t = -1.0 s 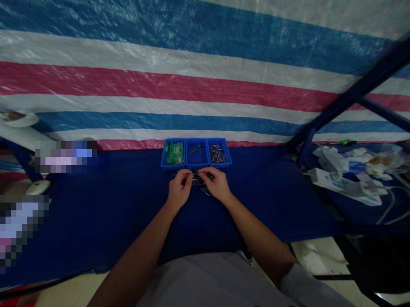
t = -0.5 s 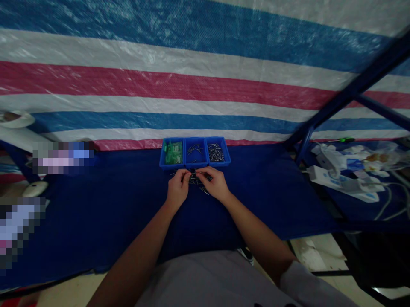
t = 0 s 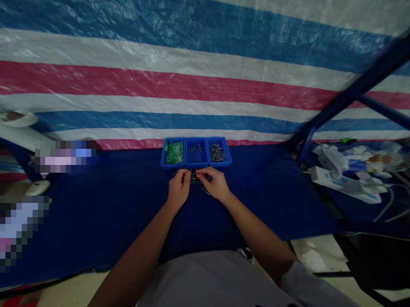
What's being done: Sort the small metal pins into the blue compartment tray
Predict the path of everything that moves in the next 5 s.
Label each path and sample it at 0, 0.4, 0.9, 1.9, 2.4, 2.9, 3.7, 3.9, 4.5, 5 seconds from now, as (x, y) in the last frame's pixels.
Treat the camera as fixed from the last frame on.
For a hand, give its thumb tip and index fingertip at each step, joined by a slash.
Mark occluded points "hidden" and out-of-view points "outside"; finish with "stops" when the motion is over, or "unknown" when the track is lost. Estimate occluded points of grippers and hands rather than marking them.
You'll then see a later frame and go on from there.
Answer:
small dark metal pin: (193, 172) (194, 172) (195, 171) (196, 172) (198, 172) (197, 173) (196, 175) (204, 170) hidden hidden
left hand: (189, 173)/(191, 175) (191, 174)/(192, 176) (192, 174)/(192, 171) (194, 175)/(195, 173) (196, 178)/(199, 170) (195, 176)/(195, 173) (194, 177)/(195, 178) stops
right hand: (198, 175)/(195, 172) (198, 174)/(195, 171) (200, 172)/(196, 170) (199, 174)/(196, 172) (199, 172)/(200, 172) (199, 173)/(200, 172) (198, 173)/(198, 181) (205, 166)/(203, 177) (202, 175)/(198, 171) (206, 174)/(200, 170)

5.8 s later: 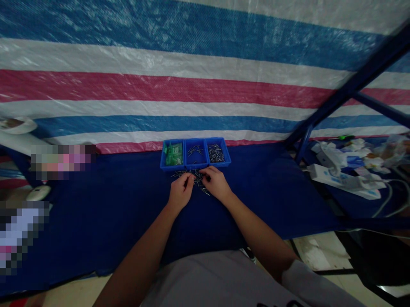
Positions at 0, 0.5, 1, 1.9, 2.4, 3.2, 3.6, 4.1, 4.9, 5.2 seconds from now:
right hand: (206, 176)/(198, 172) (200, 174)/(199, 170) (202, 171)/(204, 168) (199, 174)/(201, 171) stops

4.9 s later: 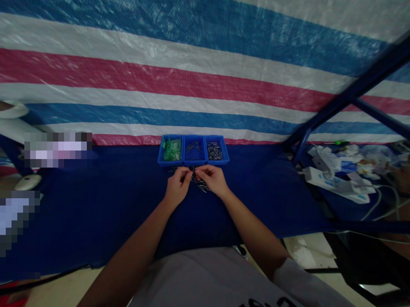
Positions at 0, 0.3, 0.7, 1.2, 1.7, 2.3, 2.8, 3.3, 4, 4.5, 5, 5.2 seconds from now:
left hand: (191, 173)/(190, 173) (190, 173)/(190, 179) (189, 172)/(188, 179) (189, 172)/(190, 172) (189, 172)/(190, 173) (188, 172)/(190, 176) (188, 172)/(189, 176) (188, 172)/(188, 181) (188, 172)/(189, 177) (187, 172)/(187, 183) (189, 173)/(189, 172) (188, 172)/(190, 175)

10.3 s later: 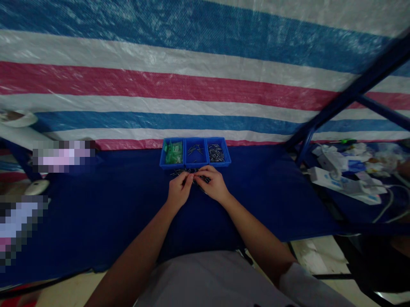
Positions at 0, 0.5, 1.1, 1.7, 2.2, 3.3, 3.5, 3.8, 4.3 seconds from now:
small dark metal pin: (193, 174) (195, 173) (193, 175) (193, 175) (202, 168) hidden hidden hidden hidden
left hand: (192, 175)/(193, 181) (195, 177)/(195, 174) (191, 175)/(192, 180) (192, 175)/(191, 181) (190, 174)/(192, 179) (192, 175)/(193, 180) (192, 175)/(193, 180) (192, 175)/(193, 180) (193, 175)/(192, 171)
right hand: (195, 177)/(192, 175) (195, 175)/(197, 174) (194, 175)/(195, 178) (194, 177)/(194, 177) (203, 166)/(203, 171) (201, 179)/(197, 175) (199, 179)/(197, 175) (199, 179)/(196, 178) (196, 175)/(195, 172)

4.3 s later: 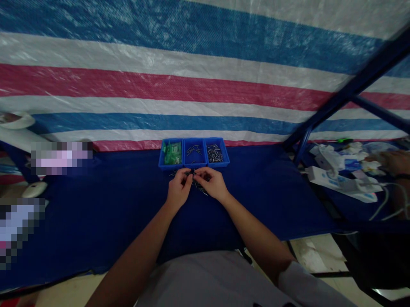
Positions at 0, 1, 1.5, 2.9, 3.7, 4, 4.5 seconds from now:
left hand: (192, 176)/(191, 172) (188, 174)/(189, 182) (188, 175)/(188, 171) stops

